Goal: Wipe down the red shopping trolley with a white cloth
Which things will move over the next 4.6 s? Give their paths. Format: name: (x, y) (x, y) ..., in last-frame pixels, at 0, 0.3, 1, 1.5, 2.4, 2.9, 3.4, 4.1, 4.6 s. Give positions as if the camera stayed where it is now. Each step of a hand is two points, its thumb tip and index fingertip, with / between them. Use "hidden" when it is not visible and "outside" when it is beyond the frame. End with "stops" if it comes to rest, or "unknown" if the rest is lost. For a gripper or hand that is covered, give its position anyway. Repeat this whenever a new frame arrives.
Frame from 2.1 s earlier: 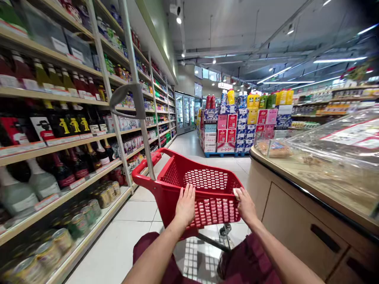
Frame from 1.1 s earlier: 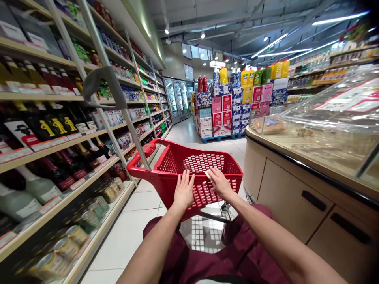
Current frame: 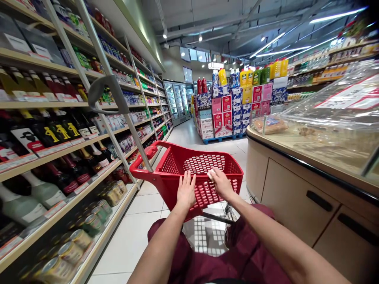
red shopping trolley: (191, 177) (192, 177) (191, 177) (193, 178) (193, 179) (194, 180) (194, 181) (183, 188) (184, 186)
white cloth: (210, 174) (217, 173) (219, 173) (195, 176) (188, 176) (193, 176) (195, 177) (128, 138) (128, 141)
left hand: (193, 194)/(194, 175) (194, 195)/(195, 176) (193, 194)/(194, 176) (183, 192)/(185, 177) (172, 188)/(175, 174) (166, 187)/(167, 172) (167, 188)/(168, 172) (143, 181)/(138, 164) (146, 189)/(146, 172)
right hand: (222, 178)/(214, 171) (224, 178)/(216, 171) (221, 178)/(215, 170) (203, 181)/(196, 173) (196, 182)/(189, 174) (195, 181)/(188, 174) (198, 181)/(191, 173) (138, 146)/(125, 136) (140, 151)/(125, 148)

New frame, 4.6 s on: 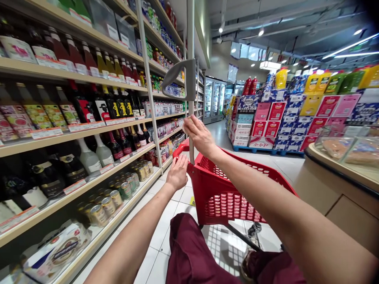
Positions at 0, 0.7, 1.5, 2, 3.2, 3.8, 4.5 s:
white cloth: (186, 125) (195, 171) (206, 174) (231, 185) (295, 196) (262, 189) (231, 189)
left hand: (185, 176)/(188, 159) (189, 179)/(193, 163) (201, 182)/(205, 179) (215, 186)/(221, 177) (253, 202)/(258, 188) (233, 196)/(240, 180) (216, 194)/(223, 180)
right hand: (194, 138)/(182, 130) (202, 179)/(194, 171) (212, 179)/(206, 171) (235, 196)/(227, 187) (301, 215)/(294, 201) (271, 205)/(262, 193) (239, 198)/(230, 189)

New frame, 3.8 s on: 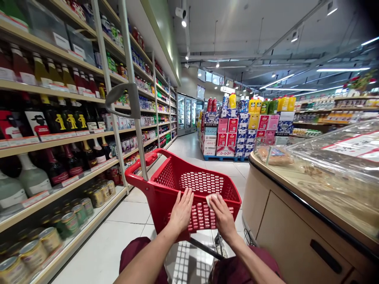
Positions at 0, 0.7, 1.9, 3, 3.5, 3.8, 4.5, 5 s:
red shopping trolley: (187, 196) (187, 202) (180, 206) (177, 209) (187, 204) (186, 201) (188, 196) (185, 191)
white cloth: (210, 200) (184, 205) (133, 176) (136, 148) (196, 194) (182, 191) (212, 194) (224, 189)
left hand: (187, 211)/(193, 194) (169, 213)/(177, 196) (124, 201)/(128, 181) (123, 176)/(123, 157) (150, 198)/(158, 182) (169, 205)/(175, 190) (184, 207)/(188, 191) (191, 205)/(194, 189)
right hand: (218, 214)/(210, 203) (191, 213)/(182, 205) (138, 190)/(130, 186) (145, 158)/(130, 152) (195, 196)/(187, 190) (190, 199)/(183, 191) (223, 203)/(215, 195) (226, 198)/(219, 190)

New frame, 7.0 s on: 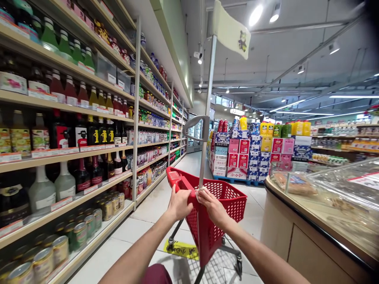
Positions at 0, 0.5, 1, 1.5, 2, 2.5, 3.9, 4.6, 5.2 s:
white cloth: (200, 193) (220, 194) (242, 196) (222, 191) (227, 190) hidden (225, 197) (213, 190) (200, 186)
left hand: (190, 203)/(191, 191) (218, 207)/(213, 189) (206, 205)/(206, 186) (208, 211)/(208, 189) (204, 211)/(204, 190) (217, 201)/(218, 185) (217, 199)/(221, 192) (208, 192)/(210, 185) (200, 190)/(202, 184)

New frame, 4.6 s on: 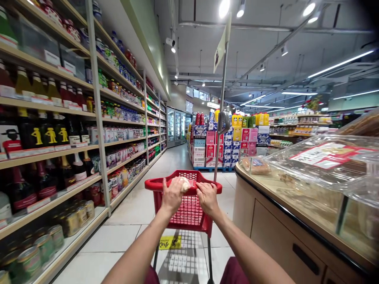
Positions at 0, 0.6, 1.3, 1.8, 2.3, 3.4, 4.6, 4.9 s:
red shopping trolley: (185, 200) (184, 201) (183, 203) (190, 201) (195, 190) (183, 179) (176, 184) (175, 185)
white cloth: (185, 185) (172, 183) (183, 186) (186, 180) (189, 175) (215, 171) (191, 175) (199, 176)
left hand: (179, 188)/(182, 180) (172, 187)/(174, 180) (175, 189)/(180, 183) unknown
right hand: (199, 189)/(195, 185) (201, 191)/(197, 186) (201, 192)/(196, 187) (204, 187)/(200, 183) (187, 179)/(189, 169) (217, 174)/(215, 172) (192, 185)/(189, 177) (197, 184)/(196, 178)

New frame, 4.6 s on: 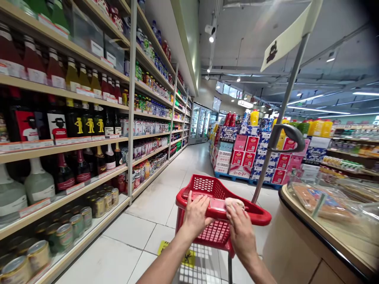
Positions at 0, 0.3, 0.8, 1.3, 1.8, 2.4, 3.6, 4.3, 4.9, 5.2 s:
red shopping trolley: (212, 213) (212, 214) (212, 217) (218, 216) (219, 210) (221, 208) stops
white cloth: (235, 204) (247, 210) (232, 208) (235, 206) (251, 217) (264, 208) (246, 205) (250, 198) (219, 203) (230, 199)
left hand: (216, 219)/(213, 199) (214, 220)/(211, 200) (228, 209)/(228, 209) (213, 207)/(216, 200) (218, 213)/(217, 200) (218, 220)/(222, 202) (216, 221)/(222, 201) (202, 208)/(203, 196) (206, 208)/(206, 197) (208, 210)/(208, 199)
right hand: (234, 220)/(230, 206) (244, 222)/(241, 210) (243, 200)/(240, 190) (234, 213)/(231, 201) (253, 220)/(246, 208) (261, 214)/(252, 200) (251, 211)/(242, 197) (247, 202)/(239, 192) (226, 209)/(218, 198) (234, 202)/(227, 193)

